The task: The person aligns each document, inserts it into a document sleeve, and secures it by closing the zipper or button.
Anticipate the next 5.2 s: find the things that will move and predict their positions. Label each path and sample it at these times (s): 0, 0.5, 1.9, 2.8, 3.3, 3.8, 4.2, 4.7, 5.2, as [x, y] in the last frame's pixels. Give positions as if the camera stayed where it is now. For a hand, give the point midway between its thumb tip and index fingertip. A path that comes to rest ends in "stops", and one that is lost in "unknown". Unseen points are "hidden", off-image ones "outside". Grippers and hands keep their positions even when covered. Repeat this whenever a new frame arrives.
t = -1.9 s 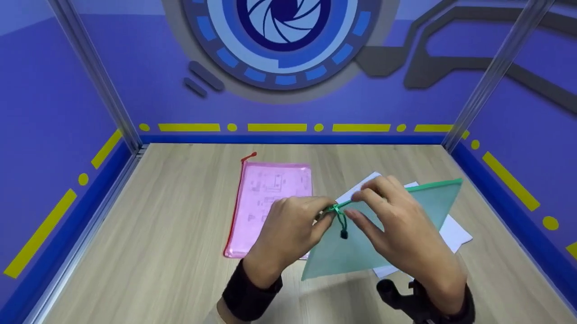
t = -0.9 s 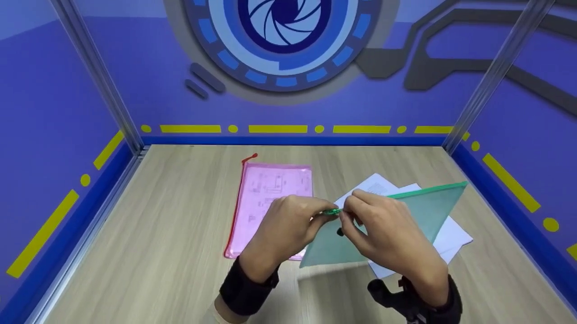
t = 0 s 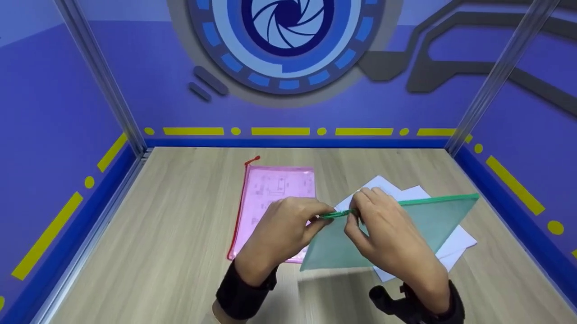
green zipper document sleeve: [388, 233] [389, 237] [379, 237] [376, 235] [369, 235] [363, 233] [363, 233] [360, 232] [352, 229]
left hand: [337, 221] [329, 218] [313, 212] [311, 207] [304, 207] [300, 203] [299, 203] [297, 201] [289, 197]
right hand: [356, 221] [368, 224] [372, 214] [376, 211] [382, 207] [388, 204] [391, 202] stops

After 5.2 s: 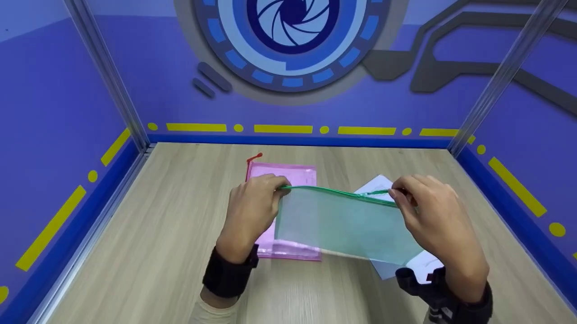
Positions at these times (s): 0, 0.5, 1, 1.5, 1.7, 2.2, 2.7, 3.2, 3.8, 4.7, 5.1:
green zipper document sleeve: [353, 227] [349, 223] [347, 220] [345, 219] [342, 216] [339, 214] [334, 211] [324, 222] [314, 213] [313, 212] [309, 212]
left hand: [291, 194] [287, 189] [282, 187] [280, 186] [276, 184] [274, 185] [270, 185] [315, 202] [301, 195] [298, 195] [294, 195]
right hand: [394, 197] [396, 196] [401, 194] [399, 195] [402, 194] [402, 191] [405, 189] [392, 195] [398, 192] [406, 190] [415, 188]

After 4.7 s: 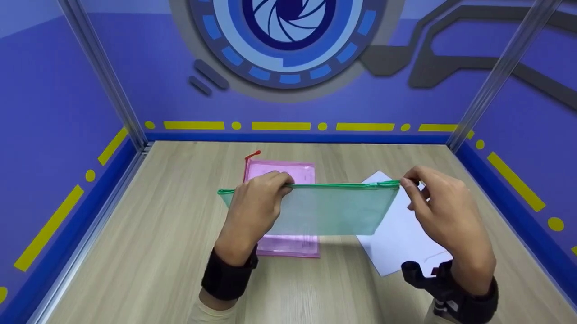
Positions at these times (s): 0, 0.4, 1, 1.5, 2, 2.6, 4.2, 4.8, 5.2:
green zipper document sleeve: [310, 210] [306, 210] [305, 208] [323, 169] [361, 141] [331, 168] [294, 255] [293, 239] [276, 231]
left hand: [295, 193] [291, 193] [289, 191] [295, 176] [355, 200] [354, 203] [338, 241] [312, 216] [300, 213]
right hand: [403, 186] [412, 184] [421, 177] [399, 171] [357, 176] [344, 191] unknown

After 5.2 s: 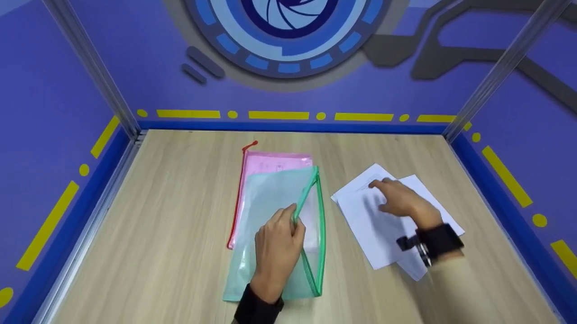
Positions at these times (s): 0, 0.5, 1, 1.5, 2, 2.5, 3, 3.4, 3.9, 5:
blank white paper document: [399, 221] [391, 220] [392, 219] [397, 219] [400, 226] [394, 232] [389, 226] [393, 214] [377, 227] [358, 248]
left hand: [301, 216] [305, 216] [305, 218] [304, 218] [303, 220] [307, 221] [310, 223] [313, 221] [318, 220] [320, 220]
right hand: [377, 201] [379, 199] [382, 198] [390, 195] [414, 200] [417, 219] [417, 228] [419, 225] [404, 235] [386, 248]

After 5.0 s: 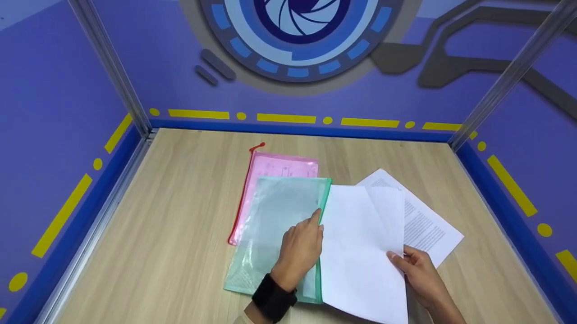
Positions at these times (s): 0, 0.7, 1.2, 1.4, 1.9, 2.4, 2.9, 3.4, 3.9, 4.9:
green zipper document sleeve: [281, 237] [282, 240] [282, 241] [283, 242] [284, 241] [292, 244] [302, 245] [298, 244] [296, 246] [289, 243]
blank white paper document: [361, 250] [350, 248] [344, 248] [341, 248] [333, 246] [317, 246] [303, 246] [299, 245] [296, 247] [289, 244]
left hand: [324, 220] [326, 224] [326, 225] [328, 227] [332, 227] [339, 229] [349, 232] [347, 232] [340, 227] [335, 225]
right hand: [388, 252] [374, 248] [371, 248] [368, 247] [362, 245] [346, 244] [334, 249] [331, 251] [366, 210] [416, 213]

